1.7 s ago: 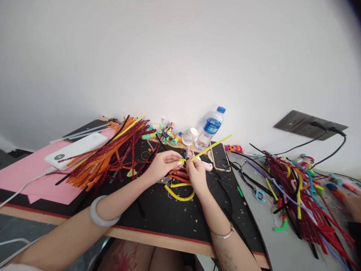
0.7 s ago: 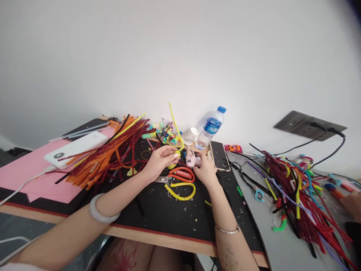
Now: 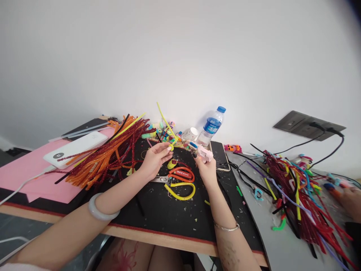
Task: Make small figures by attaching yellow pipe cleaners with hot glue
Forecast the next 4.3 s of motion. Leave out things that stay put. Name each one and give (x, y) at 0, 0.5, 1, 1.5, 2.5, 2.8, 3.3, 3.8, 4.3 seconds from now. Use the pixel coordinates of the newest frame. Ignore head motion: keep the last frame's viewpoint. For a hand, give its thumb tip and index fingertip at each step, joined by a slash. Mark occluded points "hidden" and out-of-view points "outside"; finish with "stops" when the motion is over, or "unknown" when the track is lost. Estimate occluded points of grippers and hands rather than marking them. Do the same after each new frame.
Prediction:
yellow pipe cleaner with coiled end: (169, 127) (169, 125) (170, 125) (168, 125) (166, 125) (171, 126) (192, 139) (208, 161) (203, 166)
pink hot glue gun: (202, 152) (198, 153) (198, 153) (198, 154) (196, 154) (195, 154) (199, 162) stops
left hand: (171, 149)/(170, 145) (173, 150)/(172, 145) (173, 150)/(172, 145) (171, 149)/(170, 144) (169, 147)/(168, 143) (172, 149)/(171, 145) (181, 160)/(181, 158) (182, 162)/(182, 159) (178, 155)/(177, 151)
right hand: (196, 155)/(196, 150) (191, 159)/(189, 155) (192, 158)/(190, 154) (191, 158)/(190, 156) (191, 159)/(192, 151) (199, 161)/(197, 150) (194, 159)/(194, 152) (195, 156)/(197, 166) (192, 158)/(194, 168)

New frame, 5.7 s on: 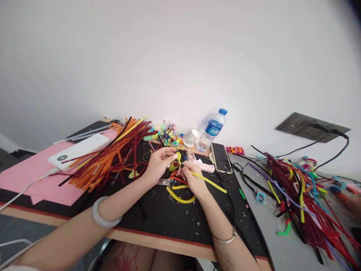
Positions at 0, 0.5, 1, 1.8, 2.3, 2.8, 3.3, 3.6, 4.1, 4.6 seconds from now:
yellow pipe cleaner with coiled end: (197, 175) (197, 177) (197, 181) (198, 182) (199, 182) stops

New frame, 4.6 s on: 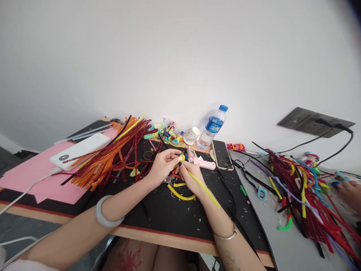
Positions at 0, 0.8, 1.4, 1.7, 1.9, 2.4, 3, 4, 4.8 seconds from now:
yellow pipe cleaner with coiled end: (198, 181) (196, 182) (196, 181) (196, 181) (197, 181) (203, 174) (200, 147) (170, 134) (167, 132)
pink hot glue gun: (202, 163) (202, 163) (202, 163) (202, 163) (202, 163) (202, 163) (202, 163) (195, 160) (203, 154)
left hand: (183, 158)/(181, 154) (183, 158)/(181, 155) (183, 158)/(181, 155) (183, 158)/(181, 155) (182, 157)/(181, 154) (182, 157)/(182, 152) (187, 164)/(186, 160) (179, 153)/(176, 150) (176, 150)/(173, 147)
right hand: (181, 165)/(179, 174) (181, 165)/(180, 174) (181, 165)/(179, 174) (181, 165)/(178, 173) (181, 165)/(178, 173) (187, 162)/(185, 171) (193, 157)/(194, 166) (203, 168)/(199, 156) (195, 158)/(194, 150)

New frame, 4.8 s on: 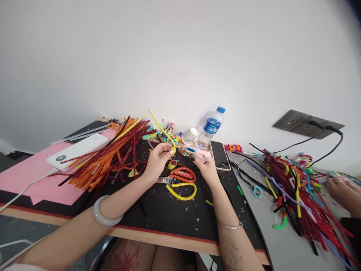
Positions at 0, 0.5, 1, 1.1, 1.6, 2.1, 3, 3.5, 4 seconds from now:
yellow pipe cleaner with coiled end: (165, 133) (166, 133) (166, 133) (166, 133) (162, 132) (161, 132) (170, 134) (193, 148) (205, 158)
pink hot glue gun: (200, 154) (200, 154) (199, 154) (199, 154) (199, 154) (198, 155) (194, 160) (200, 163) (200, 163)
left hand: (174, 151)/(172, 148) (175, 152)/(173, 148) (175, 152)/(173, 148) (175, 152)/(173, 148) (173, 150)/(170, 147) (172, 150)/(170, 146) (178, 154)/(175, 151) (184, 167)/(185, 165) (182, 162)/(181, 156)
right hand: (193, 158)/(192, 151) (192, 159)/(191, 151) (192, 159)/(191, 150) (192, 159)/(191, 150) (192, 159)/(191, 152) (191, 160)/(190, 152) (202, 167)/(198, 154) (192, 159)/(191, 161) (197, 157)/(198, 163)

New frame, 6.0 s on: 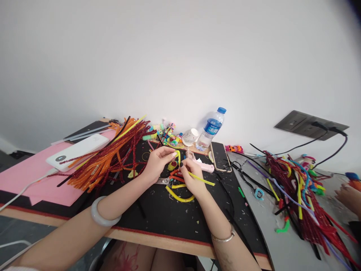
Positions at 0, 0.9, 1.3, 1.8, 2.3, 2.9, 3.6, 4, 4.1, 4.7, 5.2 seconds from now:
left hand: (176, 155)/(175, 152) (178, 157)/(177, 154) (179, 158)/(178, 154) (181, 160)/(180, 158) (181, 160)/(181, 158) (182, 161)/(181, 159) (181, 161)/(181, 159) (182, 161)/(181, 159) (182, 161)/(181, 159) (182, 160)/(180, 159) (177, 154)/(178, 154)

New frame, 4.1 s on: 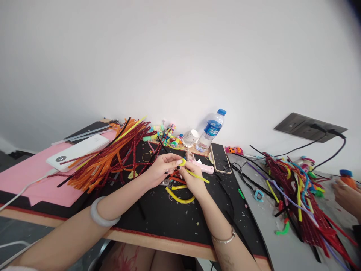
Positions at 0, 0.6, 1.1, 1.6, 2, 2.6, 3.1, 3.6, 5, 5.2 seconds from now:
yellow pipe cleaner with coiled end: (192, 173) (192, 172) (191, 171) (200, 168) (204, 166) (194, 163) (193, 156) (193, 156) (175, 138) (175, 138)
pink hot glue gun: (201, 166) (201, 166) (201, 166) (201, 166) (201, 166) (201, 166) (201, 166) (201, 166) (197, 155) (200, 156)
left hand: (182, 162)/(181, 160) (182, 162)/(180, 160) (177, 155)/(178, 155) (181, 159)/(185, 153) (183, 162)/(186, 159) (184, 164)/(186, 160) (184, 165)/(183, 161) (184, 166)/(183, 164) (174, 153)/(173, 151) (174, 153)/(173, 150)
right hand: (179, 167)/(181, 174) (179, 167)/(180, 174) (181, 165)/(181, 170) (190, 163)/(190, 172) (195, 160)/(198, 170) (193, 160)/(196, 167) (189, 159)/(192, 170) (190, 160)/(193, 171) (200, 163)/(200, 153) (194, 161)/(194, 154)

